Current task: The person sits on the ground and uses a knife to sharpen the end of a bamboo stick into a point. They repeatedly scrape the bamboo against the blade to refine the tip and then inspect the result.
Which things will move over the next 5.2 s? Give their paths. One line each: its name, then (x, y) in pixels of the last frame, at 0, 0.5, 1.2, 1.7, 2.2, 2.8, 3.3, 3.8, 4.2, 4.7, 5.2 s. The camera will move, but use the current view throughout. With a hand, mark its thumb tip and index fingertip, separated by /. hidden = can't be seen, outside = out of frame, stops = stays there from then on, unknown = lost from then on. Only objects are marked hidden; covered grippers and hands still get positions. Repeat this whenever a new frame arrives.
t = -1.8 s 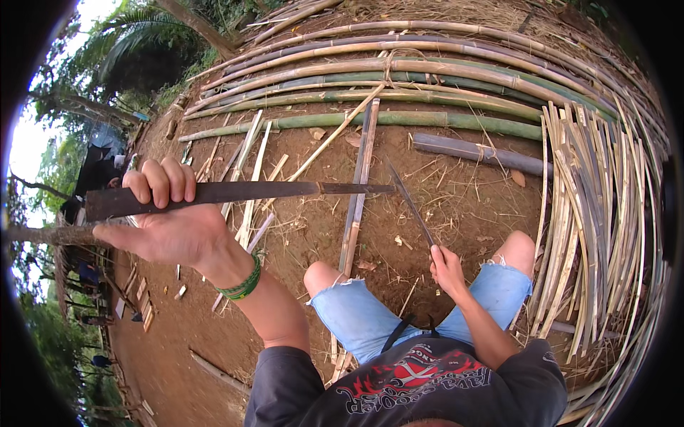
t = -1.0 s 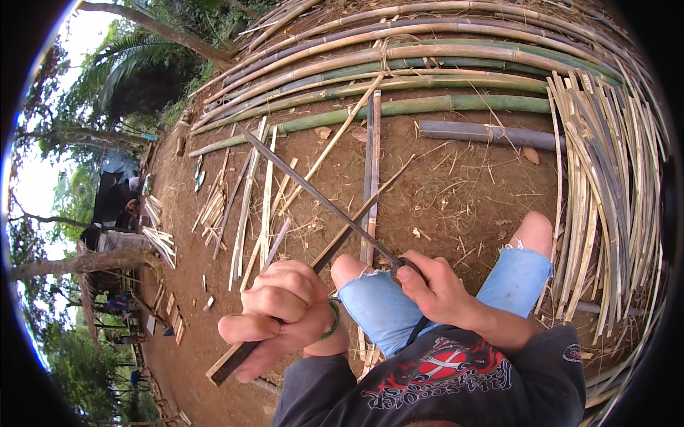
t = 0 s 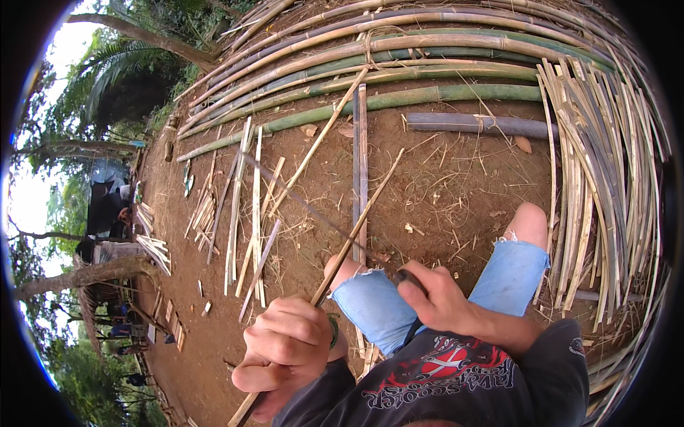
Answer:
machete with dark handle: (329, 222) (339, 239) (376, 205) (355, 226) (345, 232) (408, 201) (421, 186) (398, 191) (421, 192) (366, 143) (304, 82)
split bamboo stick with one dark side: (336, 267) (332, 259) (316, 261) (323, 279) (323, 273) (311, 255) (296, 236) (285, 232) (280, 219) (244, 202) (251, 165)
left hand: (260, 423)/(283, 372) (247, 415)/(272, 365) (218, 408)/(238, 359) outside/(239, 391) outside/(239, 392) (187, 414)/(204, 367) (149, 371)/(172, 328) (136, 350)/(161, 309) (122, 323)/(150, 284) (91, 265)/(137, 220) (88, 241)/(160, 166)
right hand: (400, 288)/(406, 284) (408, 294)/(412, 284) (420, 260)/(426, 261) (413, 277)/(418, 277) (414, 270)/(417, 267) (428, 230)/(431, 236) (435, 209)/(439, 218) (426, 216)/(428, 220) (435, 212)/(438, 215) (387, 200)/(398, 200) (342, 170)/(352, 158)

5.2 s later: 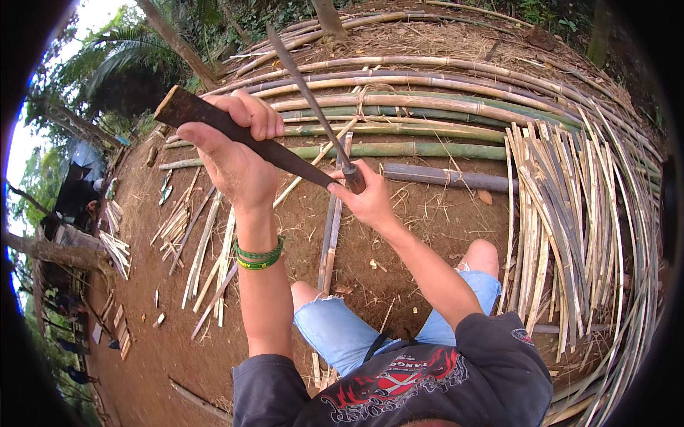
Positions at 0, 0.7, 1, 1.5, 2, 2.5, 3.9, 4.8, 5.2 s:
machete with dark handle: (317, 112) (227, 212) (224, 217) (357, 66) (482, 50) (415, 171) (341, 233) (329, 239) (343, 241)
split bamboo stick with one dark side: (278, 155) (250, 234) (246, 239) (343, 112) (375, 122) (295, 232) (330, 212) (322, 228) (322, 230)
left hand: (171, 134)/(240, 119) (130, 276)/(169, 252) (133, 284)/(170, 259) (216, 246)/(229, 216) (301, 249)/(309, 208) (181, 264)/(217, 263) (206, 205)/(242, 191) (172, 211)/(210, 209) (193, 232)/(236, 223)
right hand: (332, 186)/(340, 179) (300, 233)/(299, 219) (297, 236)/(297, 223) (346, 121)/(357, 122) (423, 60)/(439, 70) (398, 202)/(405, 204) (355, 278)/(360, 279) (340, 292)/(348, 283) (360, 286)/(364, 293)

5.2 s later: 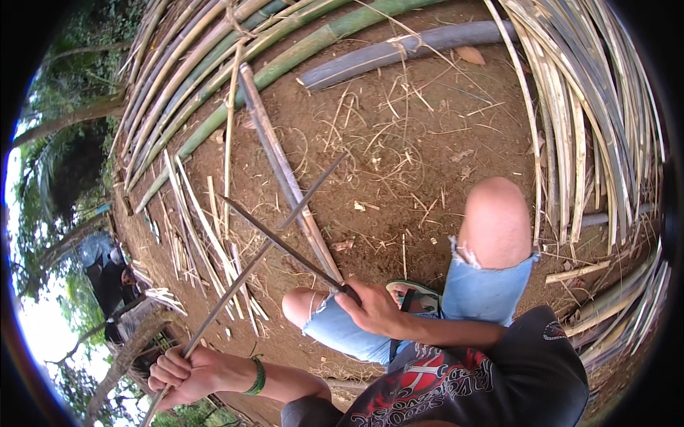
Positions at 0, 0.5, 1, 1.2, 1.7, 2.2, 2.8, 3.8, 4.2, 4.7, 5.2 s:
machete with dark handle: (289, 250) (264, 288) (335, 229) (326, 237) (356, 196) (354, 184) (347, 194) (365, 173) (361, 181) (330, 198) (370, 181)
split bamboo stick with one dark side: (251, 267) (235, 313) (225, 328) (216, 337) (203, 342) (194, 347) (158, 326) (162, 329) (157, 316) (156, 288) (147, 285)
left hand: (158, 411)/(166, 387) (184, 423)/(182, 396) outside/(182, 397) outside/(179, 397) (172, 412)/(167, 381) (163, 404)/(161, 372) (122, 369)/(126, 341) (128, 378)/(140, 345) (124, 361)/(127, 330) (97, 327)/(115, 310) (93, 317)/(109, 302)
right hand: (336, 304)/(348, 300) (335, 302)/(349, 299) (367, 247)/(376, 251) (362, 255)/(372, 260) (374, 228)/(382, 236) (377, 215)/(386, 219) (366, 221)/(377, 230) (380, 202)/(393, 214) (374, 205)/(385, 218) (350, 226)/(359, 228) (380, 205)/(389, 211)

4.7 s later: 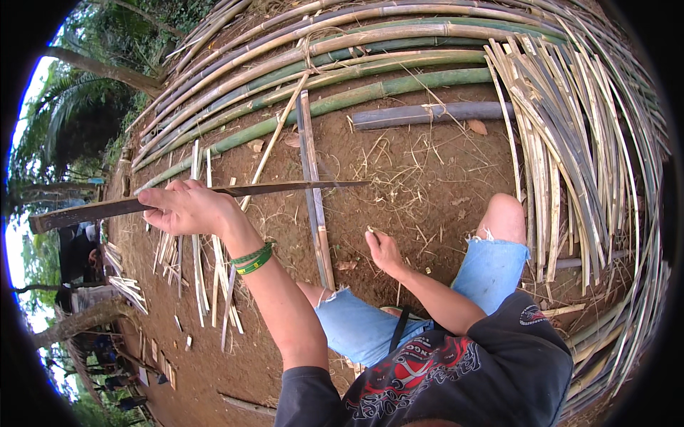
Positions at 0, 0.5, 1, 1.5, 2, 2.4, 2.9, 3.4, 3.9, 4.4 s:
machete with dark handle: (357, 209) (386, 210) (343, 189) (367, 198) (387, 207) (395, 204) (392, 203) (392, 200) (393, 198) (394, 204)
split bamboo stick with one dark side: (230, 192) (223, 186) (226, 171) (224, 175) (222, 172) (241, 162) (250, 183) (291, 6) (392, 89) (405, 114)
left hand: (139, 193)/(160, 199) (141, 183)/(159, 188) (148, 155)/(162, 163) (151, 160)/(166, 162) (148, 169)/(174, 134) (159, 128)/(183, 108) (162, 131)/(180, 127) outside/(297, 23) outside/(398, 12) (446, 23)/(442, 25)
right hand: (370, 233)/(372, 242) (391, 230)/(395, 240) (368, 224)/(370, 235) (390, 225)/(397, 240) (399, 217)/(407, 237) (407, 214)/(415, 233) stops

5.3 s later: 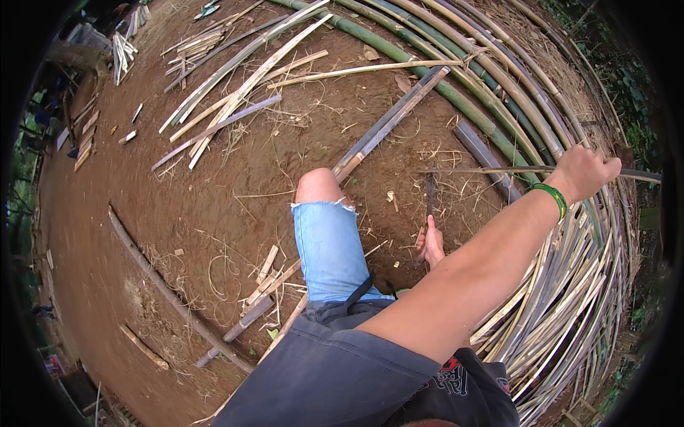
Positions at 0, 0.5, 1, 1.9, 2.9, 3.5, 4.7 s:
machete with dark handle: (430, 200) (429, 203) (423, 198) (452, 135) (412, 197) (421, 201) (388, 125)
split bamboo stick with one dark side: (534, 169) (534, 173) (534, 166) (420, 39) (407, 82) (374, 61) (474, 138)
left hand: (601, 170)/(601, 169) (603, 176)/(601, 175) (602, 169)/(599, 165) (420, 17)/(424, 46) (372, 10)/(381, 42) (314, 10)/(350, 20) (130, 198)/(380, 115)
right hand: (432, 215)/(424, 232) (429, 217)/(423, 233) (435, 218)/(426, 230) (447, 191)/(430, 208) (412, 215)/(405, 227) (418, 219)/(410, 237) (421, 224)/(413, 231)

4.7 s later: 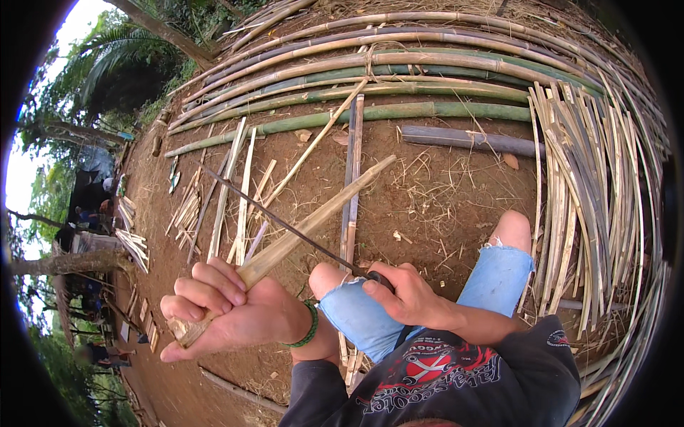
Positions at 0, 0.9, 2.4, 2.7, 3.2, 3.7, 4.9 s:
machete with dark handle: (296, 232) (357, 214) (391, 197) (403, 188) (419, 201) (439, 211) (442, 206)
split bamboo stick with one dark side: (294, 237) (300, 233) (310, 235) (310, 231) (295, 234) (221, 236) (333, 232)
left hand: (162, 362)/(200, 311) (176, 375)/(214, 321) (183, 381)/(216, 322) (178, 375)/(212, 318) (172, 363)/(204, 304) (136, 286)/(157, 261) (302, 305)/(311, 297)
right hand: (366, 280)/(379, 281) (391, 250)/(400, 257) (409, 223)/(418, 234) (416, 216)/(424, 231) (429, 213)/(435, 227) (446, 218)/(456, 230) (451, 223)/(461, 233)

